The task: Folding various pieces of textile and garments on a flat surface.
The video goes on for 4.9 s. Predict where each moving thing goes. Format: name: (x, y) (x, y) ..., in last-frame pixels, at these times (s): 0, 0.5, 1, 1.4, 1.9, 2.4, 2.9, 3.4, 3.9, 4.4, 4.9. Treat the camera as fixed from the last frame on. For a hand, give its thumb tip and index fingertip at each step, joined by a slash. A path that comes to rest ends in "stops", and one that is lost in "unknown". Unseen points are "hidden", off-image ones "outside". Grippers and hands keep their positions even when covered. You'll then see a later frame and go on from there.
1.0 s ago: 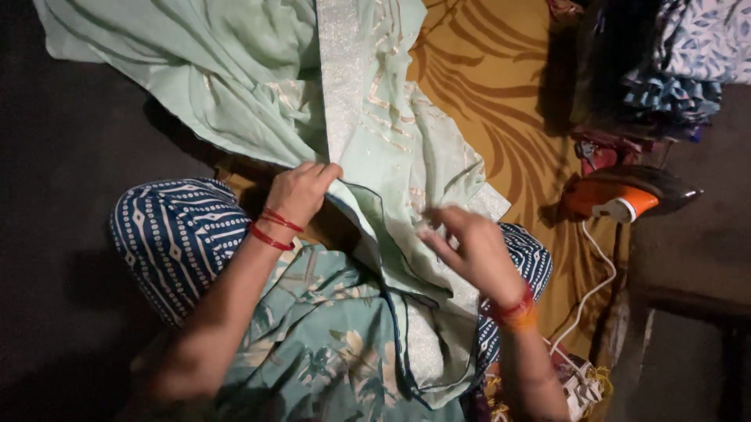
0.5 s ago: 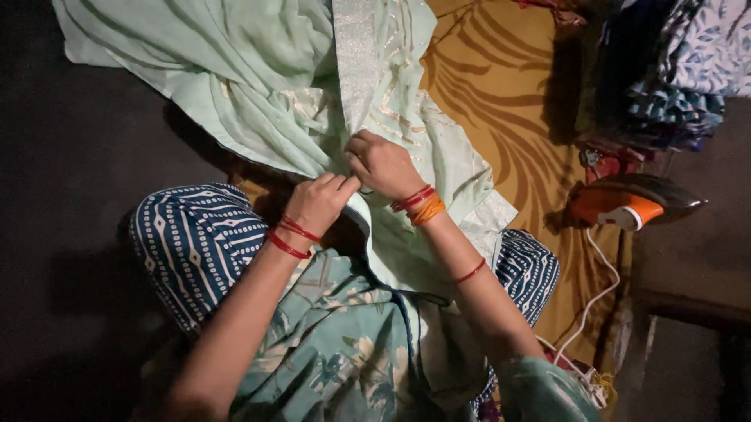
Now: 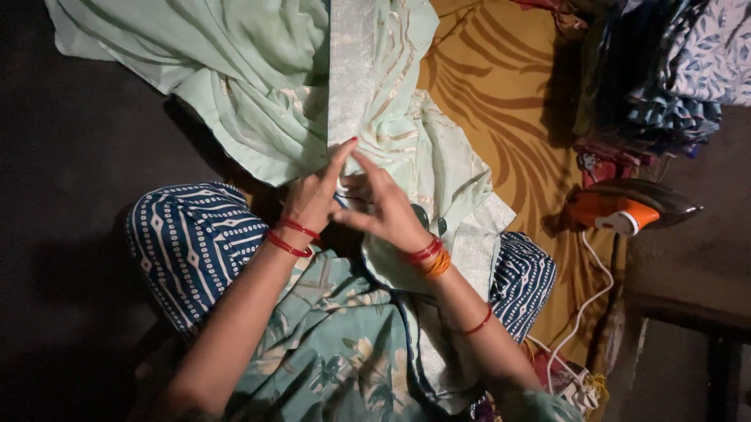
mint green saree with silver border: (346, 123) (352, 126) (349, 129) (353, 129) (359, 114) (367, 120) (369, 128) (370, 137) (378, 140) stops
left hand: (334, 195)/(348, 139) (330, 190)/(348, 162) (324, 185)/(342, 169) (329, 184)/(355, 136) (334, 150)/(373, 114) (325, 125)/(348, 110) (376, 175)/(384, 168) (362, 191)/(386, 177) (375, 196)/(385, 183) (331, 170)/(361, 147) (361, 177)/(369, 161)
right hand: (343, 212)/(355, 151) (377, 217)/(377, 207) (399, 227)/(381, 210) (393, 235)/(373, 194) (398, 261)/(372, 222) (444, 255)/(430, 221) (382, 230)/(387, 203) (379, 254)/(380, 229) (397, 233)/(405, 222) (471, 256)/(479, 257) (492, 230)/(503, 222)

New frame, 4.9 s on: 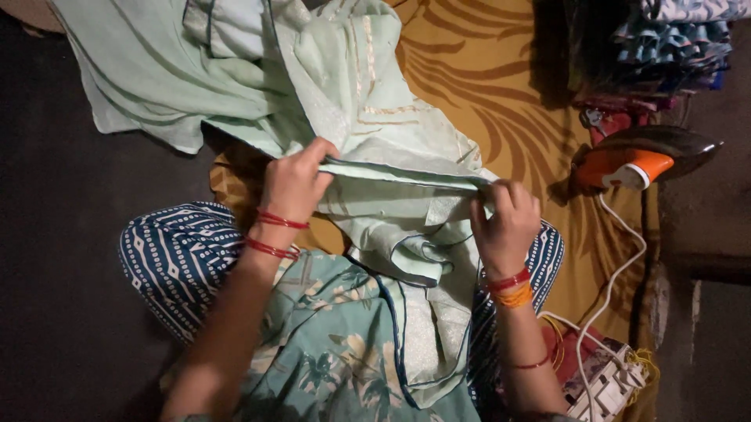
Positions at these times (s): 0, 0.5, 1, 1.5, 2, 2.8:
mint green saree with silver border: (340, 131) (336, 131) (339, 136) (343, 130) (329, 133) (324, 151)
left hand: (329, 170)/(331, 152) (360, 194)/(358, 179) (315, 185)/(327, 162) (310, 172)/(316, 154) (345, 196)/(342, 181) (345, 231)/(343, 201)
right hand: (474, 200)/(482, 190) (383, 202)/(386, 185) (450, 218)/(453, 216) (500, 189)/(499, 179) (359, 220)/(358, 199) (454, 221)/(460, 224)

